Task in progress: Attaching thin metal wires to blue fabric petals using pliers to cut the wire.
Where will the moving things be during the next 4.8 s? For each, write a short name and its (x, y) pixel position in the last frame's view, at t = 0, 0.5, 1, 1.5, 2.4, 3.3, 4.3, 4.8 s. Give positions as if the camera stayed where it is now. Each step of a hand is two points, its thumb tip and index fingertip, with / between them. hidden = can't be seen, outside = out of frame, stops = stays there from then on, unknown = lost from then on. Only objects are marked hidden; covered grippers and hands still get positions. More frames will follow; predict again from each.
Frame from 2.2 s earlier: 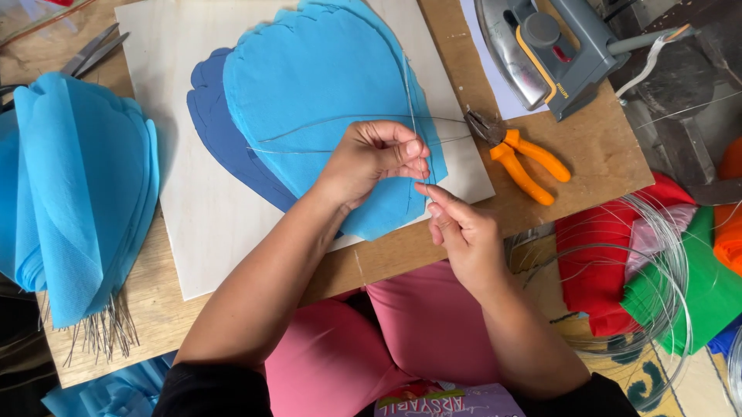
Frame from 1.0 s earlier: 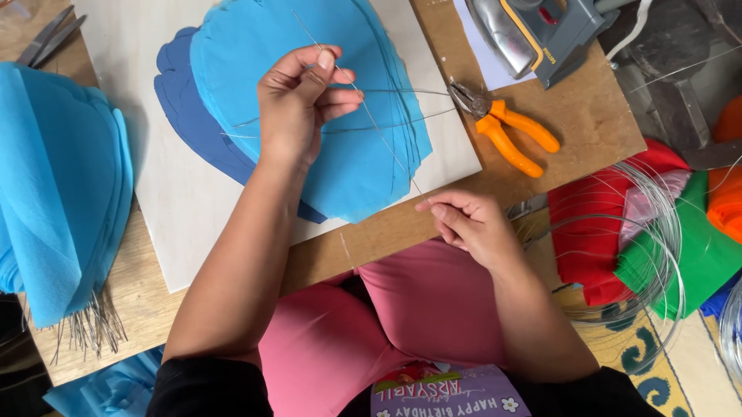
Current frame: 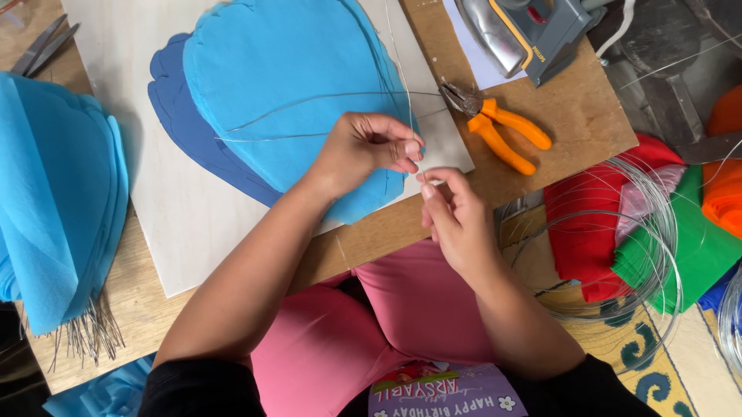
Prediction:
thin metal wire: (409, 110) (498, 110) (527, 95) (404, 100) (414, 129) (390, 92) (384, 144) (381, 144)
thin metal wire: (322, 134) (351, 121) (396, 51) (393, 79) (403, 130) (379, 78) (379, 119) (377, 118)
left hand: (415, 148)/(416, 140) (370, 120)/(371, 116) (325, 97)/(327, 105) (430, 162)/(431, 156) (383, 75)/(387, 80) (392, 95)/(394, 95) (369, 73)/(378, 72) (373, 83)/(379, 75)
right hand: (427, 190)/(417, 179) (501, 151)/(490, 152) (525, 144)/(512, 139) (448, 217)/(441, 217) (440, 217)/(433, 218) (416, 132)/(411, 118) (395, 168)/(391, 166) (387, 167)/(384, 166)

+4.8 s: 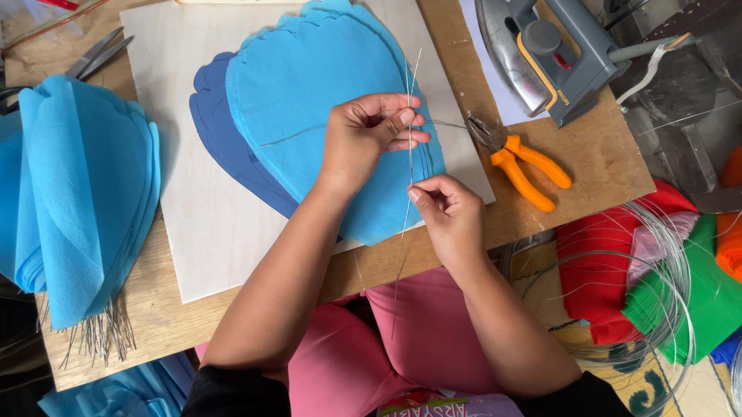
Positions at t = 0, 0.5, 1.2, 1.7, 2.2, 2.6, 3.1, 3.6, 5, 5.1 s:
thin metal wire: (410, 168) (405, 176) (399, 179) (403, 186) (401, 186) (401, 187) (398, 160) (397, 148) (388, 152) (399, 156)
thin metal wire: (410, 145) (397, 147) (391, 151) (397, 152) (396, 152) (395, 153) (389, 138) (392, 135) (378, 133) (391, 137)
left hand: (409, 112)/(414, 105) (385, 93)/(388, 92) (376, 93)/(377, 88) (385, 97)/(386, 91) (385, 97)/(392, 95) (383, 97)/(391, 101) (369, 89)/(376, 87) (370, 89)/(377, 85) (353, 82)/(357, 80) (371, 86)/(374, 82)
right hand: (413, 190)/(410, 189) (409, 196)/(409, 193) (407, 202)/(408, 201) (404, 194)/(409, 176) (399, 103)/(379, 75) (402, 105)/(378, 80) (391, 156)/(398, 129) (397, 158)/(391, 143) (398, 171)/(388, 169) (407, 172)/(397, 169)

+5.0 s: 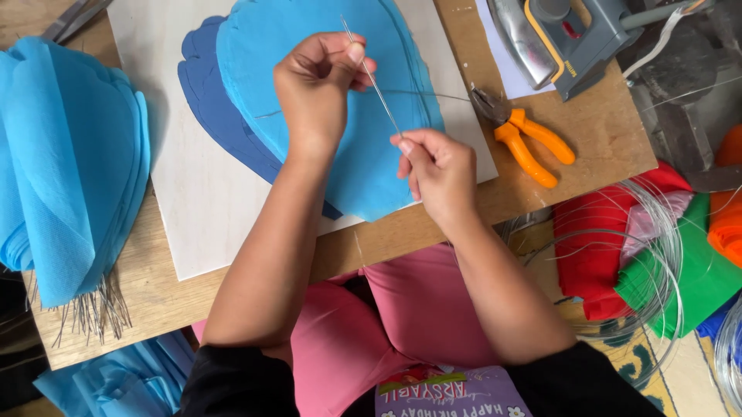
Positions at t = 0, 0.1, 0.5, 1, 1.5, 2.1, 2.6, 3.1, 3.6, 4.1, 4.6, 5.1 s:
orange-handled pliers: (512, 125) (512, 125) (512, 125) (512, 125) (512, 125) (512, 125) (512, 125) (499, 126) (513, 261) (498, 262) (513, 262) (504, 262)
thin metal wire: (394, 125) (406, 129) (411, 124) (420, 92) (282, 115) (283, 176) (292, 225) (292, 225) (307, 227) (311, 250) (312, 246) (331, 261)
thin metal wire: (384, 104) (397, 109) (404, 104) (409, 69) (278, 141) (273, 174) (280, 172) (280, 173) (286, 186) (282, 202) (285, 198) (293, 213)
left hand: (358, 46)/(362, 42) (378, 50)/(381, 46) (393, 67)/(397, 68) (431, 111)/(440, 116) (453, 180)/(455, 180) (449, 195)/(449, 195) (466, 201)/(467, 205) (448, 203)/(450, 201) (442, 201)/(443, 199) (448, 212)/(447, 205) (451, 206)/(452, 213) (460, 212)/(461, 217)
right hand: (405, 146)/(394, 143) (413, 147)/(403, 144) (434, 170)/(422, 167) (482, 168)/(472, 170) (481, 186)/(463, 196) (479, 193)/(472, 200) (475, 192)/(464, 200) (492, 165)/(509, 138) (528, 301)/(510, 280) (509, 297)/(507, 301) (513, 282)/(510, 283) (487, 274)/(502, 299)

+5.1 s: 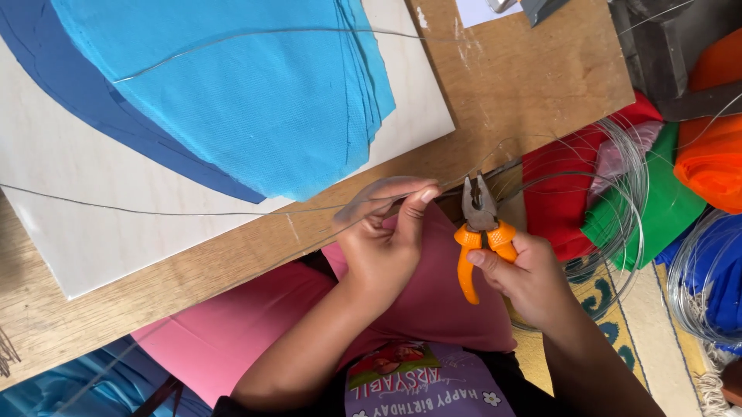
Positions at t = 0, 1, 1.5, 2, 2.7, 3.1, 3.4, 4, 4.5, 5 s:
orange-handled pliers: (486, 236) (492, 243) (484, 244) (487, 248) (490, 251) (488, 250) (485, 248) (490, 260) (488, 258) (482, 258)
thin metal wire: (272, 269) (388, 317) (385, 311) (415, 305) (421, 303) (427, 306) (430, 306) (435, 317) stops
thin metal wire: (209, 213) (311, 346) (340, 338) (397, 319) (403, 305) (409, 309) (412, 310) hidden hidden (409, 323)
left hand: (434, 188)/(434, 194) (460, 224)/(466, 216) (451, 220)/(457, 216) (447, 220)/(455, 213) (449, 222)/(456, 218) (447, 223)/(456, 219) (449, 229)/(457, 225) (452, 245)/(459, 238) (460, 242)/(460, 237) (451, 237)/(457, 231)
right hand: (466, 247)/(483, 273) (489, 272)/(481, 269) (485, 274)/(478, 278) (492, 279)/(482, 275) (494, 287)/(478, 270) (490, 285)/(469, 267) (491, 290)/(472, 274) (491, 296)/(471, 285) (484, 295)/(482, 285) (475, 300)/(468, 287)

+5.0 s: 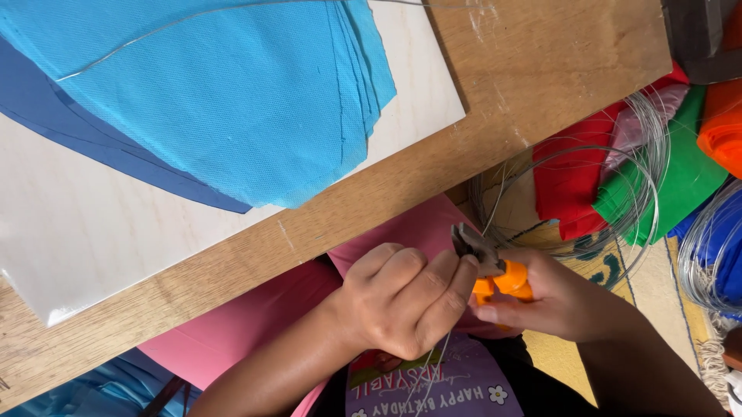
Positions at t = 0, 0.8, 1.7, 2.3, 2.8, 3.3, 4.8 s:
orange-handled pliers: (497, 276) (497, 265) (521, 226) (494, 325) (495, 337) (572, 72) (642, 142)
thin metal wire: (443, 353) (401, 332) (404, 302) (518, 235) (464, 218) (399, 196) (354, 181)
thin metal wire: (420, 376) (357, 411) outside (291, 78) stops
left hand: (466, 264)/(474, 258) (459, 243)/(485, 248) (495, 263)/(503, 274) (468, 230)/(463, 212) (499, 282)/(508, 242) (401, 223)/(418, 206) (374, 216)/(415, 197)
right hand: (486, 316)/(480, 302) (461, 258)/(465, 245) (481, 214)/(488, 206) (458, 302)/(459, 285) (457, 349)/(466, 297) (549, 92)/(554, 75) (454, 256)/(444, 260)

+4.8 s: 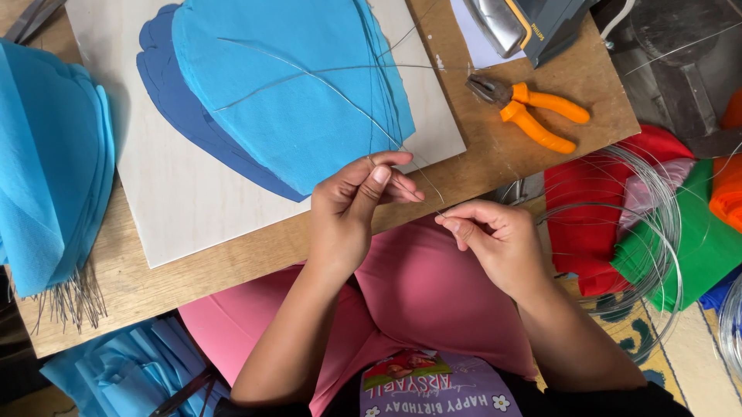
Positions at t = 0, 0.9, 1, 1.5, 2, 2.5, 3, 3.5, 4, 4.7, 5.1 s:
thin metal wire: (373, 145) (391, 180) (390, 171) (387, 164) (364, 157) (360, 152) (358, 143) (363, 154) (518, 179) (553, 93) (430, 103)
thin metal wire: (342, 95) (342, 95) (342, 95) (342, 95) (342, 95) (342, 95) (342, 95) (342, 95) (332, 85) (217, 181) (386, 89)
left hand: (384, 164)/(409, 158) (377, 157)/(392, 159) (374, 148)/(391, 143) (396, 163)/(397, 157) (383, 164)/(381, 155) (398, 172)/(399, 163) (389, 166)/(393, 162) (384, 165)/(390, 161) (415, 182)/(430, 158) unknown
right hand: (444, 220)/(437, 224) (426, 242)/(420, 244) (427, 233)/(420, 233) (430, 228)/(423, 232) (434, 219)/(428, 225) (436, 214)/(431, 222) (443, 230)/(437, 238) (461, 234)/(452, 236) (509, 206)/(495, 202) (535, 202)/(526, 197) (465, 208)/(459, 203)

